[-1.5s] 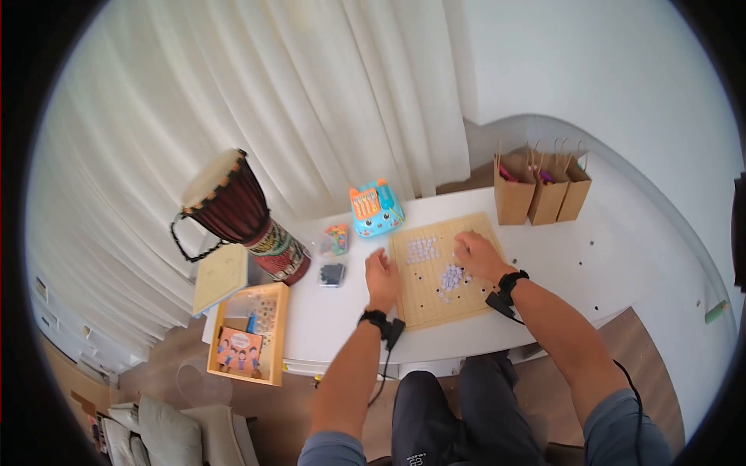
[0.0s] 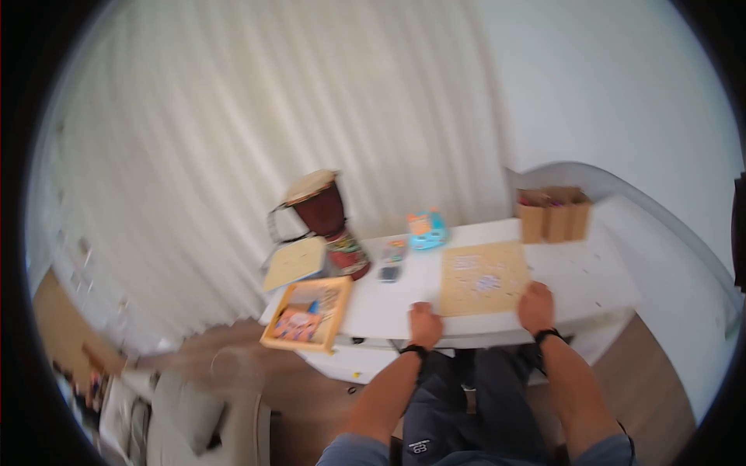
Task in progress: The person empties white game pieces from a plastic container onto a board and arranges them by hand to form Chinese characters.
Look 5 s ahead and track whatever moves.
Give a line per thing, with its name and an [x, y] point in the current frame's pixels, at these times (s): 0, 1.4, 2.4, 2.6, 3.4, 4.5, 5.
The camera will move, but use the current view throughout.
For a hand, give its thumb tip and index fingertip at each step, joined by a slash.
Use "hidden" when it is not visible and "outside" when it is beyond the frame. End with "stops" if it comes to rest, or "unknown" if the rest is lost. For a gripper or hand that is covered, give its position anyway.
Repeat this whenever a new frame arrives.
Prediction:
left hand: [434, 316]/[431, 307] [414, 296]/[411, 287] [415, 301]/[414, 292] [415, 300]/[413, 293] [406, 302]/[403, 295] [410, 290]/[405, 287] [410, 286]/[405, 289]
right hand: [525, 297]/[528, 293] [494, 284]/[495, 272] [489, 278]/[482, 274] [490, 279]/[484, 276] [495, 278]/[491, 275] [496, 263]/[494, 260] [493, 262]/[493, 261]

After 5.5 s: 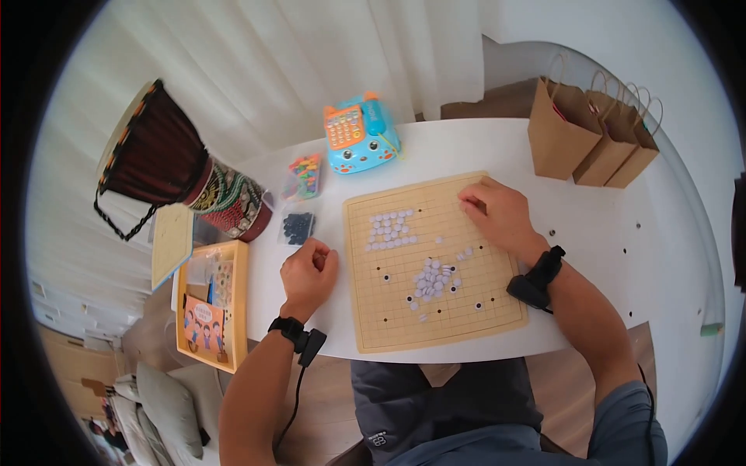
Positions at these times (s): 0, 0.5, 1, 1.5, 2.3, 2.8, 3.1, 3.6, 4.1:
white game piece: [438, 239] [438, 239] [438, 239] [439, 244] [455, 204] stops
white game piece: [460, 256] [460, 256] [460, 256] [460, 256] [460, 256] [460, 256] [449, 257] [450, 222] [449, 224]
right hand: [465, 205]/[466, 201] [468, 205]/[464, 203] [464, 208]/[456, 203] [453, 246]/[449, 246] [467, 211]/[460, 208] [468, 210]/[462, 206] [453, 257]/[457, 246] [455, 225]/[456, 221] [456, 226]/[456, 227]

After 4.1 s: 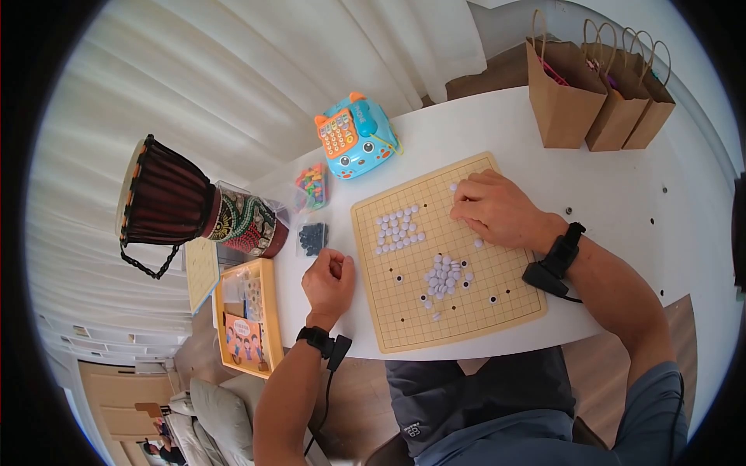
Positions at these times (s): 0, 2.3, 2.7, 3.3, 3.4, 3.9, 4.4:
white game piece: [453, 217] [437, 212] stops
white game piece: [478, 243] [478, 243] [478, 243] [464, 242] [460, 224] [459, 217] [459, 210]
right hand: [461, 217]/[462, 219] [462, 212]/[464, 213] [463, 213]/[459, 214] [464, 241]/[475, 233] [462, 229]/[474, 224] [480, 237]/[482, 226] [466, 212]/[467, 209]

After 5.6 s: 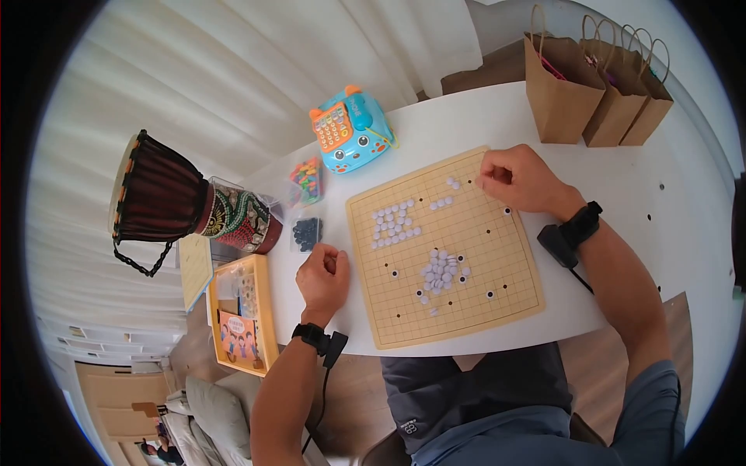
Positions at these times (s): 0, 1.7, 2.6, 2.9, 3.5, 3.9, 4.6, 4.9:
white game piece: [478, 183] [460, 199] stops
right hand: [482, 187]/[491, 183] [470, 200]/[474, 199] [455, 266]/[449, 261] [468, 232]/[473, 227] [483, 201]/[488, 197] [471, 210]/[475, 206] [473, 187]/[477, 188] [478, 189]/[475, 189]

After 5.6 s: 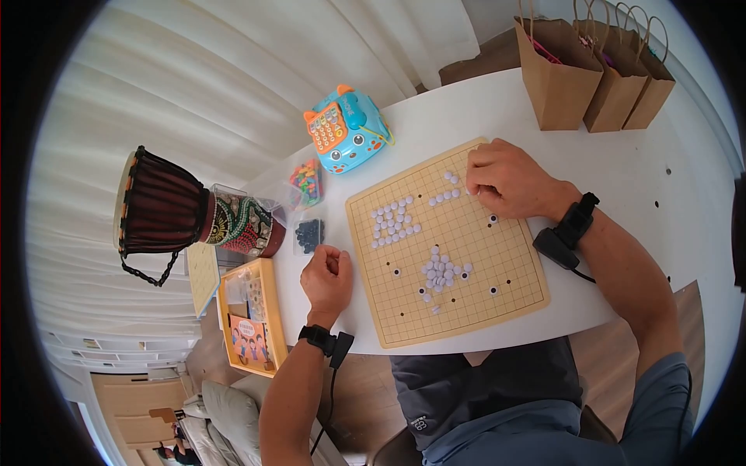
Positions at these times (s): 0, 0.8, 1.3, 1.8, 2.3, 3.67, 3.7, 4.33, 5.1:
right hand: [480, 187]/[479, 191] [481, 184]/[472, 187] [484, 189]/[488, 189] [477, 185]/[479, 184] [487, 180]/[489, 179] [492, 190]/[497, 184] [492, 190]/[497, 184] [491, 179]/[495, 176] [489, 180]/[488, 176]

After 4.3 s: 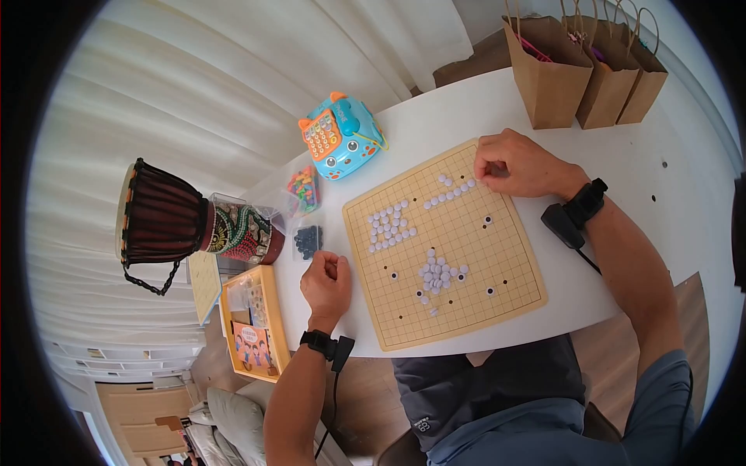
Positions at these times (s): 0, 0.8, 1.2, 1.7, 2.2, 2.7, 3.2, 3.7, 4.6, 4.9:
right hand: [485, 180]/[489, 177] [483, 181]/[482, 177] [483, 183]/[482, 180] [481, 184]/[479, 179] [475, 189]/[476, 184] [468, 193]/[467, 184] [463, 199]/[457, 198] [466, 192]/[449, 181] [470, 185]/[454, 180] [470, 186]/[455, 183]

